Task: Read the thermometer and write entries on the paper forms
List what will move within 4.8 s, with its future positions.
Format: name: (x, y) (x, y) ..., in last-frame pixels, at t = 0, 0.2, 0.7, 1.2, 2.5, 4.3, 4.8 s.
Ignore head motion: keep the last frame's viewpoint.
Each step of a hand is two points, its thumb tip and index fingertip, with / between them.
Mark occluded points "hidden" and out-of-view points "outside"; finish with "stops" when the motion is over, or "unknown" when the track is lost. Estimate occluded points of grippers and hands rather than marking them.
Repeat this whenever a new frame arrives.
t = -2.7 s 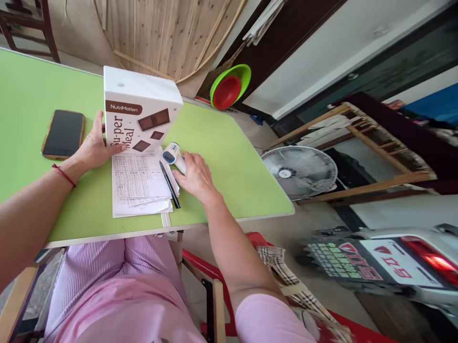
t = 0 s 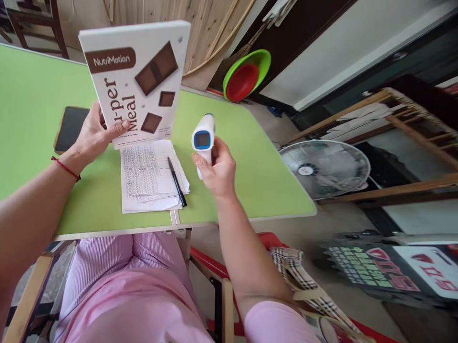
white and blue infrared thermometer: (204, 143) (195, 152) (188, 158) (195, 160) stops
black pen: (177, 181) (177, 181) (177, 181) (187, 186) (198, 184) stops
right hand: (189, 157)/(198, 146) (187, 158)/(198, 151) (185, 165)/(191, 158) (179, 177)/(173, 170) (171, 180)/(169, 181) (172, 180)/(174, 184) (175, 179)/(175, 183)

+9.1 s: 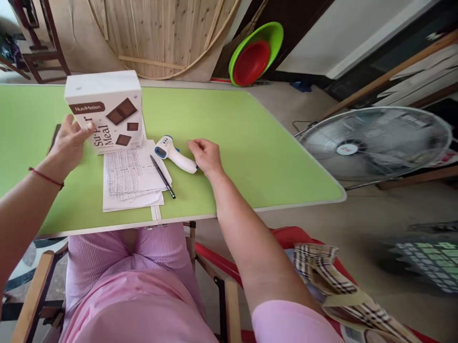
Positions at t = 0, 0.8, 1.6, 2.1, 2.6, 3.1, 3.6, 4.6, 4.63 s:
white NutriMotion meal box: (109, 113) (114, 114) (116, 112) (118, 110) (121, 111) (117, 109) (107, 103) stops
white and blue infrared thermometer: (175, 154) (132, 151) (131, 152) (128, 152) (159, 131) (165, 149) stops
black pen: (162, 176) (162, 176) (162, 176) (162, 176) (162, 176) (162, 176) (162, 176) (175, 153) (174, 154)
stack of paper forms: (134, 176) (134, 176) (134, 176) (134, 176) (134, 176) (134, 176) (134, 176) (137, 166) (137, 166)
left hand: (99, 128)/(86, 118) (112, 136)/(101, 141) (115, 139)/(110, 139) (115, 139)/(110, 140) (113, 142)/(106, 138) (110, 141)/(102, 132) (121, 157)/(110, 146) (136, 189)/(140, 178) (136, 189)/(140, 179)
right hand: (187, 142)/(186, 147) (127, 157)/(134, 167) (125, 160)/(135, 171) (119, 164)/(131, 170) (149, 146)/(159, 149) (163, 160)/(169, 153) (154, 172)/(155, 167) (153, 149)/(151, 151) (150, 150)/(151, 151)

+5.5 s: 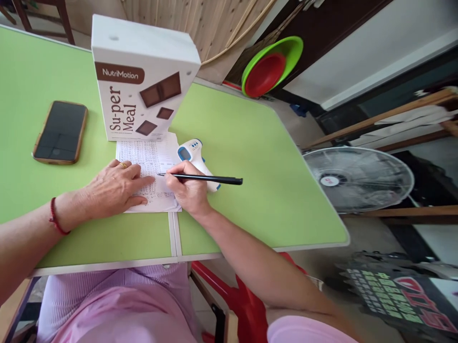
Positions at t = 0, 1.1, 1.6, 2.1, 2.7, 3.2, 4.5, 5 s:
black pen: (200, 178) (201, 177) (201, 176) (201, 178) (203, 177) (202, 175) (178, 194) (177, 199)
left hand: (144, 197)/(151, 181) (145, 196)/(151, 180) (144, 195)/(151, 180) (145, 195)/(151, 180) (144, 195)/(150, 180) (144, 195)/(150, 179) (130, 148)/(116, 155) unknown
right hand: (167, 174)/(170, 177) (166, 174)/(170, 178) (167, 175)/(171, 178) (168, 175)/(171, 179) (170, 174)/(174, 178) (170, 173)/(173, 177) (177, 171)/(165, 167) (186, 168)/(196, 156)

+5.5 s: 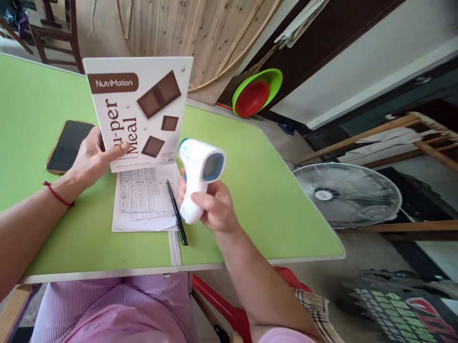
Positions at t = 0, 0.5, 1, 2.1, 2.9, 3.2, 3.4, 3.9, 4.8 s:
white NutriMotion meal box: (141, 114) (152, 127) (153, 132) (154, 129) (145, 121) stops
white and blue infrared thermometer: (198, 175) (171, 189) (164, 193) (218, 168) (189, 173) stops
black pen: (177, 212) (177, 212) (177, 212) (177, 212) (177, 212) (177, 212) (181, 214) (214, 201) (196, 204)
left hand: (132, 145)/(124, 134) (139, 155)/(132, 148) (141, 167)/(130, 148) (140, 163)/(124, 146) (124, 154)/(123, 138) (121, 148)/(101, 122) (139, 165)/(133, 168) (143, 196)/(148, 196) (142, 202)/(146, 203)
right hand: (185, 192)/(183, 185) (157, 203)/(160, 201) (153, 202)/(152, 204) (195, 193)/(193, 185) (186, 185)/(191, 184) (169, 198)/(174, 195) (175, 195)/(168, 194) (191, 182)/(172, 182) (167, 197)/(169, 201)

